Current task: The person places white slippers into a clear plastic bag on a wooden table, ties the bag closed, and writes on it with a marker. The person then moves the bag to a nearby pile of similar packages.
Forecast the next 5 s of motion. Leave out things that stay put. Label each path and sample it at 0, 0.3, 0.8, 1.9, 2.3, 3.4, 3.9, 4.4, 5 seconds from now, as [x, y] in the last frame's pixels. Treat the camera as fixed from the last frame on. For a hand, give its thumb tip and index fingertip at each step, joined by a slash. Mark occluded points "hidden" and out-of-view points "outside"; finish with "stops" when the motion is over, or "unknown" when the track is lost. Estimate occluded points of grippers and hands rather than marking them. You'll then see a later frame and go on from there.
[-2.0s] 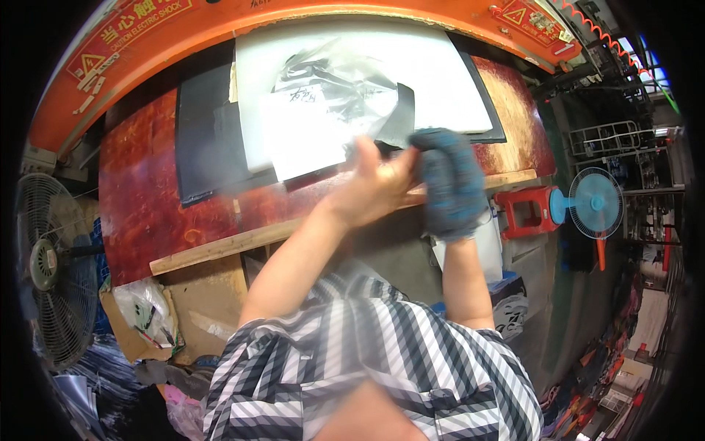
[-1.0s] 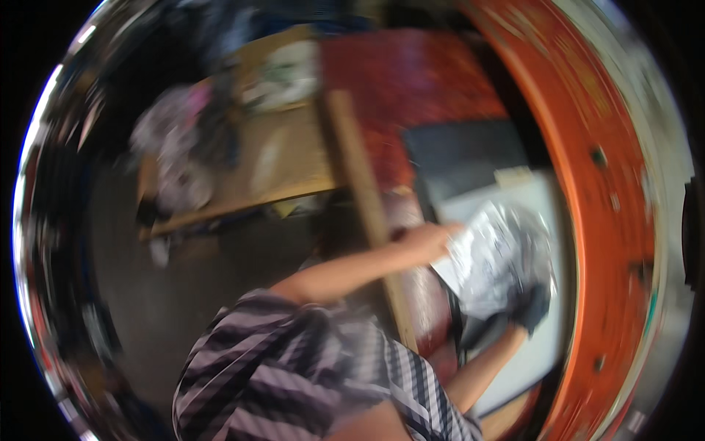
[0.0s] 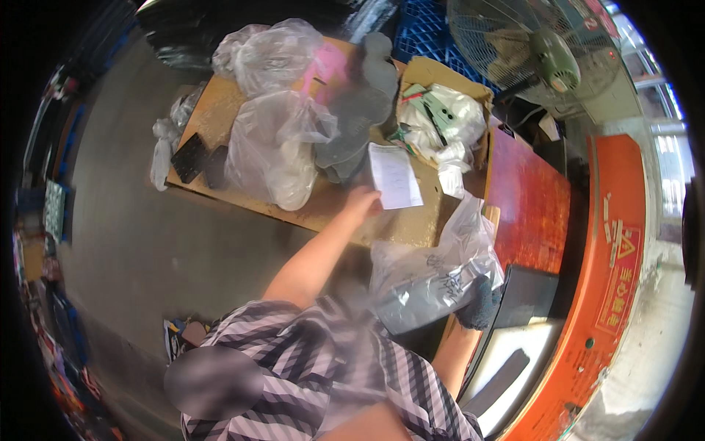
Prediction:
clear plastic bag with handwriting: [435, 270] [453, 243] [462, 239] [447, 225] [430, 210] [339, 227] [295, 261] [156, 229] [175, 188]
small clear bag of brown pieces: [275, 138] [275, 138] [275, 138] [275, 138] [275, 138] [275, 138] [275, 138] [273, 134] [257, 130]
left hand: [380, 193]/[378, 192] [371, 187]/[366, 177] [425, 181]/[426, 138] [417, 206]/[421, 217] [409, 203]/[412, 205] [312, 261]/[283, 225] [242, 273]/[248, 277] [119, 265]/[127, 267] [236, 196]/[225, 155]
right hand: [481, 278]/[485, 258] [505, 232]/[498, 211] [502, 197]/[490, 183] [497, 198]/[488, 168] [468, 189]/[457, 165] [382, 238]/[386, 231] [341, 238]/[344, 228] [266, 179]/[268, 140] [228, 176]/[233, 166]

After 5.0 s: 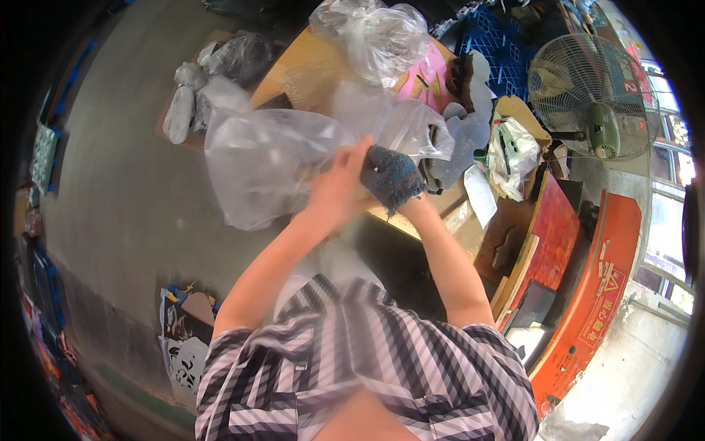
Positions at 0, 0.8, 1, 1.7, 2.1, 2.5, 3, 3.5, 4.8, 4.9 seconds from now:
clear plastic bag with handwriting: [270, 160] [288, 136] [294, 129] [373, 106] [420, 137] [398, 146] [369, 125] stops
small clear bag of brown pieces: [388, 123] [374, 121] [372, 127] [492, 200] [389, 172] [411, 133] [384, 125] stops
left hand: [361, 190]/[362, 144] [368, 135]/[372, 121] [366, 143]/[373, 133] [388, 35]/[391, 25] [408, 98]/[411, 79] [370, 241]/[372, 225] [329, 151]/[320, 127] [323, 172]/[315, 150] [344, 159]/[334, 149] [328, 155]/[326, 147]
right hand: [361, 168]/[364, 157] [372, 168]/[380, 137] [359, 164]/[389, 120] [532, 211]/[518, 192] [454, 148]/[434, 129] [432, 116]/[423, 103] [401, 178]/[400, 174] [353, 160]/[356, 152] [336, 200]/[330, 187] [336, 207]/[327, 194]

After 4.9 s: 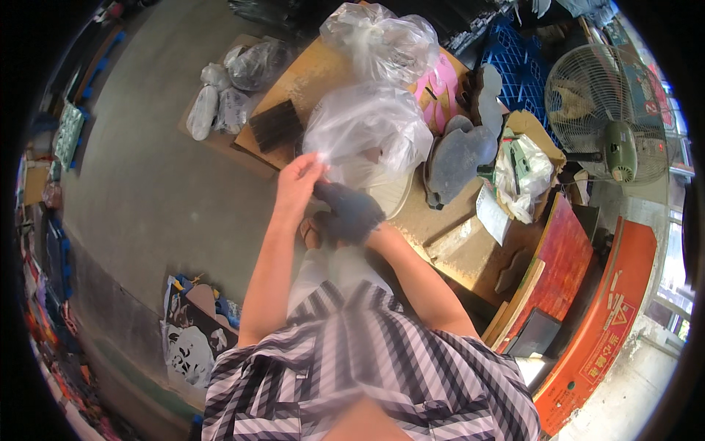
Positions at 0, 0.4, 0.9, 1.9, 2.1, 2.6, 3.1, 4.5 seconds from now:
clear plastic bag with handwriting: [363, 132] [368, 133] [396, 83] [389, 129] [382, 140] [359, 107] [374, 99] [366, 109]
small clear bag of brown pieces: [377, 132] hidden hidden [380, 139] [378, 134] [372, 119] [365, 103] hidden
knotted clear bag of pieces: [388, 53] [388, 53] [388, 53] [388, 53] [388, 53] [381, 57] [479, 22] [382, 136]
left hand: [321, 160]/[322, 152] [323, 160]/[317, 149] [311, 57]/[308, 46] [309, 111]/[317, 108] [324, 142]/[322, 132] [339, 140]/[348, 126] [327, 116]/[339, 77] [326, 148]/[348, 124]
right hand: [325, 212]/[318, 198] [389, 116]/[393, 111] [450, 75]/[456, 72] [452, 120]/[447, 118] [463, 184]/[450, 182] [388, 46]/[381, 20] [528, 43]/[532, 34] [430, 58]/[440, 65]

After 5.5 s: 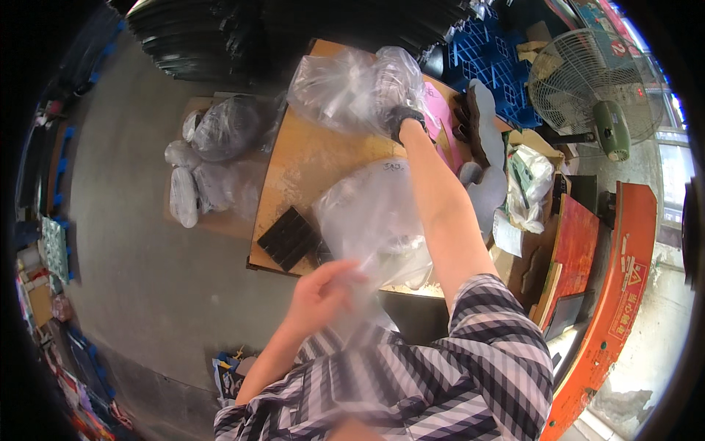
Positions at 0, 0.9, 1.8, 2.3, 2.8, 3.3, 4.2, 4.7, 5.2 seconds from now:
clear plastic bag with handwriting: [372, 220] [396, 239] [399, 240] [359, 228] [380, 224] [384, 233] [405, 228] [406, 223] [422, 236]
clear bag of stacked pale pieces: [397, 86] [488, 126] [423, 246] [411, 241] [396, 235] hidden hidden hidden hidden
knotted clear bag of dark pieces: [333, 88] [333, 88] [333, 88] [335, 89] [411, 87] [427, 249] [422, 224] stops
left hand: [342, 289]/[355, 260] [351, 277]/[353, 233] [380, 282]/[391, 254] [349, 297]/[372, 264] [336, 261]/[338, 217] [347, 275]/[350, 241] [404, 293]/[427, 285] [388, 292]/[406, 288] [362, 287]/[366, 268]
right hand: [391, 111]/[397, 115] [512, 112]/[521, 97] [389, 244]/[387, 234] [340, 90]/[362, 69] [474, 69]/[474, 64] [477, 219]/[469, 208] [429, 225]/[414, 230] [402, 211]/[394, 215] [507, 248]/[499, 249]

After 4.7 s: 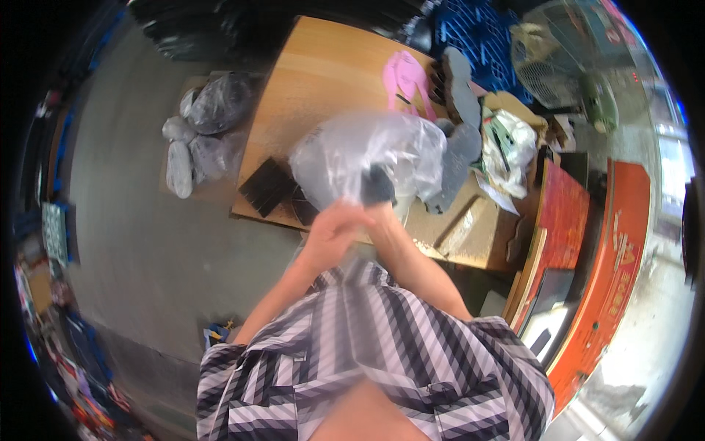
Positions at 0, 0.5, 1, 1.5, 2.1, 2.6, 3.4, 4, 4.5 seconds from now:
white paper slip: [498, 195] [498, 195] [490, 202] [426, 229] [384, 200] [408, 187] [415, 151] [373, 159] [347, 167]
clear plastic bag with handwriting: [366, 160] [384, 175] [382, 175] [366, 167] [320, 154] [322, 157] [339, 173] [345, 187] [368, 170]
knotted clear bag of dark pieces: [374, 160] [392, 174] [387, 172] hidden hidden hidden [346, 186] hidden hidden
left hand: [351, 227]/[367, 221] [323, 219]/[326, 198] [321, 203]/[310, 178] [321, 204]/[315, 178] [324, 198]/[319, 180] [341, 232]/[352, 196] [325, 207]/[299, 167] [328, 125]/[321, 125] [346, 130]/[340, 130]
right hand: [373, 162]/[365, 165] [485, 206]/[477, 207] [494, 215]/[495, 215] [456, 225]/[447, 212] [401, 173]/[396, 170] [428, 179]/[428, 161] [423, 175]/[427, 157] [413, 172]/[401, 149] [355, 168]/[354, 153]

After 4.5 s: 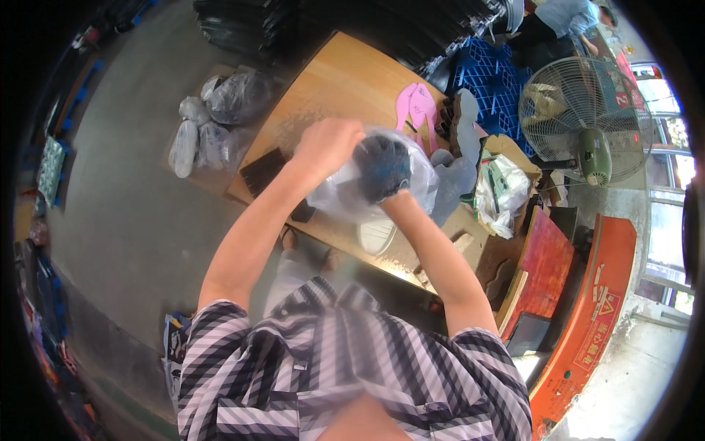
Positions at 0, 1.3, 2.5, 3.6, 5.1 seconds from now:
white paper slip: [348, 174] hidden [370, 153] hidden hidden
clear plastic bag with handwriting: [369, 174] [351, 157] [383, 179] [365, 174] [354, 168]
white perforated slipper sole: [377, 228] [377, 228] [377, 228] [388, 258] [398, 192]
left hand: [358, 132]/[352, 133] [363, 178]/[359, 179] [350, 214]/[344, 177] [359, 160]/[358, 156] [340, 206]/[352, 197]
right hand: [356, 175]/[357, 161] [364, 169]/[370, 150] [379, 232]/[387, 234] [406, 297]/[401, 286] [386, 227]/[408, 220]

